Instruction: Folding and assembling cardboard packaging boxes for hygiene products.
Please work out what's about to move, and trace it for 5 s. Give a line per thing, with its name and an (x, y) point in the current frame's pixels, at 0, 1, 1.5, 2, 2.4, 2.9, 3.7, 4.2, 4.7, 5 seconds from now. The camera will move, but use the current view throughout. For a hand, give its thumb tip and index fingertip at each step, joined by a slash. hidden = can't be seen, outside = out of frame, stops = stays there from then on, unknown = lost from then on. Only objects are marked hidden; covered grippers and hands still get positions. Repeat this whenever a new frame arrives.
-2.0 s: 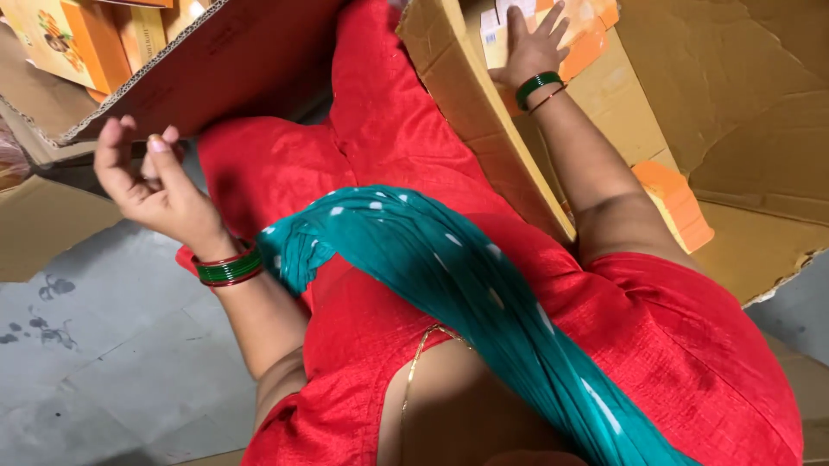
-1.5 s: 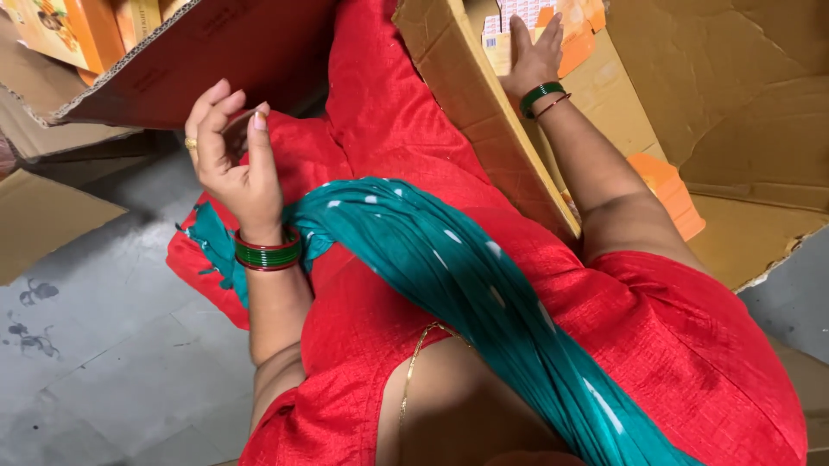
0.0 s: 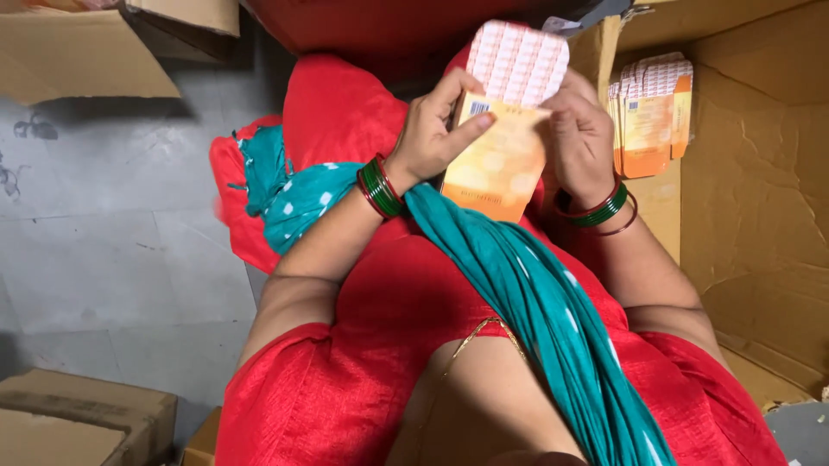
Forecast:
orange and yellow carton: (499, 140) (495, 166) (448, 80) outside hidden hidden hidden hidden hidden hidden
orange and yellow carton: (646, 127) (646, 127) (646, 127) (646, 127) (646, 127) (643, 127) (509, 108) (498, 138) (499, 147) (490, 150)
left hand: (493, 133)/(482, 86) (492, 137)/(471, 87) (401, 44)/(367, 18) outside (392, 35)/(369, 3) (451, 49)/(438, 14) (509, 110)/(488, 19) (494, 115)/(442, 25) (506, 136)/(488, 75) (498, 134)/(480, 89)
right hand: (547, 117)/(542, 114) (519, 149)/(520, 116) (589, 111)/(626, 62) (668, 110)/(701, 86) (614, 131)/(674, 83) (607, 130)/(662, 104) (528, 109)/(557, 65) (530, 103)/(539, 90) (537, 106)/(536, 94) (520, 129)/(521, 105)

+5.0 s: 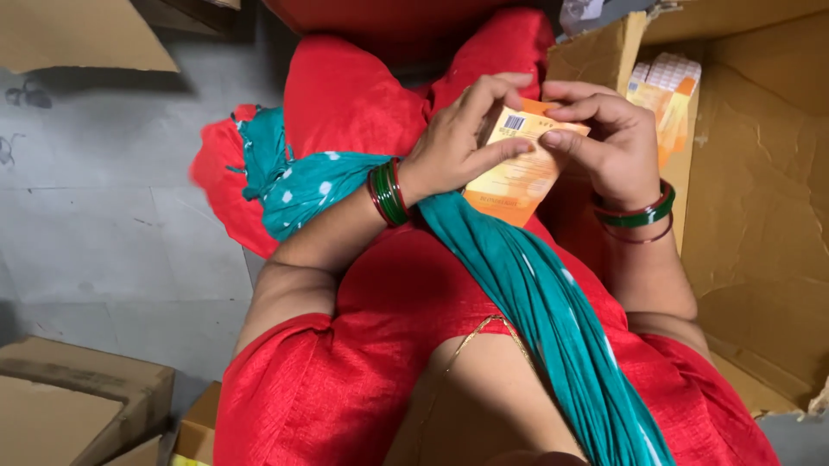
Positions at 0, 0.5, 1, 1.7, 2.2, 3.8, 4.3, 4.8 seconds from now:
orange and yellow carton: (654, 110) (665, 119) (670, 123) (743, 72) (537, 128) hidden hidden hidden
orange and yellow carton: hidden hidden hidden hidden (676, 123) (676, 123) (672, 115) (800, 45)
right hand: (549, 141)/(552, 115) (604, 120)/(625, 91) (677, 100)/(733, 86) (720, 76)/outside (575, 112)/(579, 96) (726, 92)/(756, 71) (618, 116)/(684, 87) (690, 73)/outside

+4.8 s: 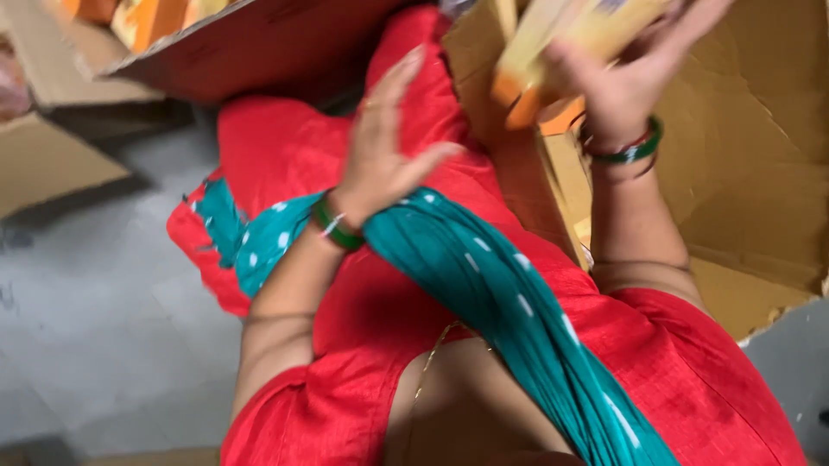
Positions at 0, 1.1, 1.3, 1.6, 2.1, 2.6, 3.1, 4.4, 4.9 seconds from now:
orange and yellow carton: (576, 45) (382, 188) (382, 198) (378, 192) hidden hidden hidden hidden hidden
orange and yellow carton: hidden hidden hidden hidden (585, 89) (559, 58) (572, 29) (411, 157) (317, 24)
orange and yellow carton: hidden hidden hidden hidden hidden hidden hidden (498, 59) (552, 55)
left hand: (454, 149)/(413, 61) (426, 173)/(343, 86) (426, 173)/(380, 106) (427, 180)/(380, 99) (241, 37)/outside (364, 58)/outside (465, 146)/(424, 50) (409, 161)/(361, 97) (318, 65)/(241, 20)
right hand: (563, 43)/outside (438, 119)/(445, 94) (458, 117)/(454, 109) (460, 139)/(466, 119) (624, 33)/(649, 1) (532, 86)/(567, 35) (535, 60)/outside (433, 108)/(426, 99) (505, 67)/(522, 12)

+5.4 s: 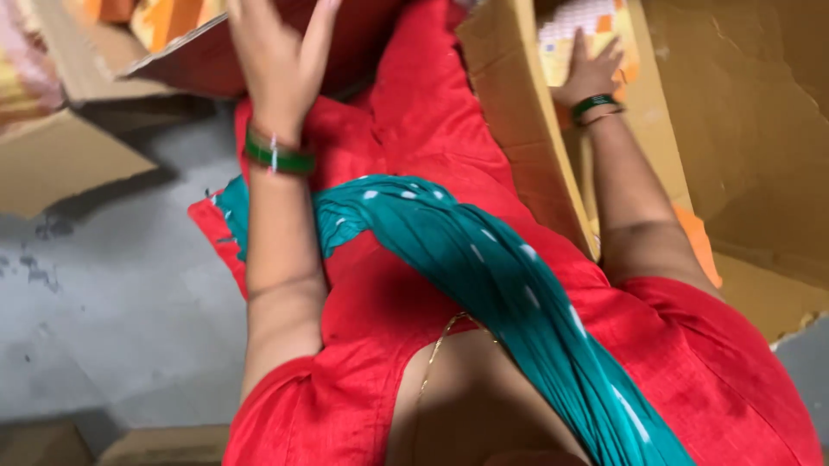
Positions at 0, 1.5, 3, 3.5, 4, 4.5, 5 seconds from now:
orange and yellow carton: (576, 58) (417, 168) hidden hidden hidden hidden hidden
right hand: (544, 87)/(592, 25) (444, 129)/(438, 105) unknown

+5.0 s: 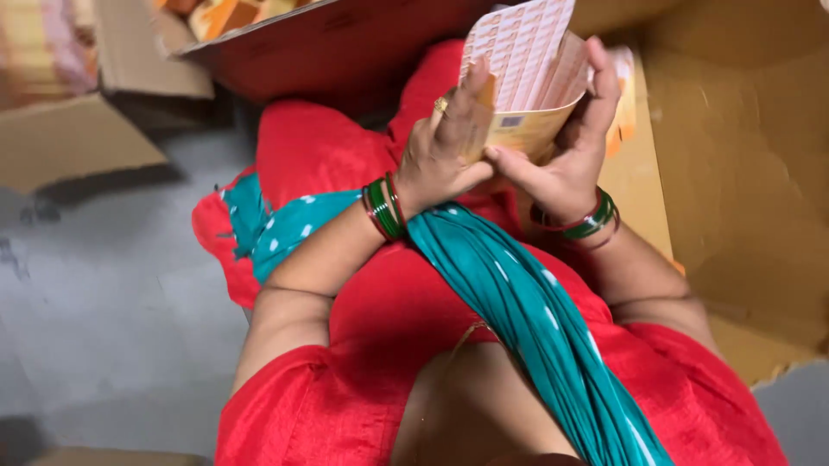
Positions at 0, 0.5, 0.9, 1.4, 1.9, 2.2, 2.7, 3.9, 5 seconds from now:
orange and yellow carton: (525, 104) (344, 263) (384, 239) hidden hidden hidden hidden hidden hidden
orange and yellow carton: hidden hidden hidden hidden (628, 112) (615, 101) (528, 98) (469, 171) (451, 135)
left hand: (505, 157)/(481, 72) (456, 162)/(427, 114) (474, 178)/(440, 112) (466, 200)/(421, 111) (448, 127)/(405, 73) (485, 144)/(477, 94) (512, 177)/(483, 81) (462, 146)/(447, 121) (436, 120)/(393, 83)
right hand: (499, 146)/(597, 52) (496, 157)/(498, 141) (501, 133)/(505, 126) (534, 138)/(552, 115) (601, 84)/(655, 44) (569, 116)/(619, 85) (560, 113)/(685, 46) (504, 145)/(529, 121) (520, 157)/(543, 68)

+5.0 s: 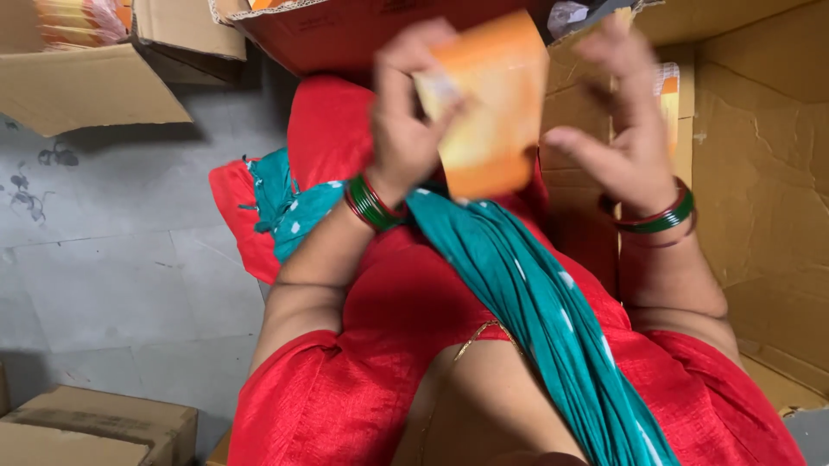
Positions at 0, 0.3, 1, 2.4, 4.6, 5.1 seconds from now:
orange and yellow carton: (667, 97) (667, 97) (727, 33) (493, 156) hidden hidden
small stack of flat orange cartons: (759, 273) (759, 273) (759, 273) hidden hidden (600, 303)
left hand: (470, 96)/(431, 51) outside (501, 94)/(499, 34) (509, 159)/(494, 109) outside/(323, 7) outside/(330, 7)
right hand: (552, 140)/(587, 49) (697, 73)/(739, 44) (675, 60)/(783, 28) (548, 134)/(535, 121) unknown

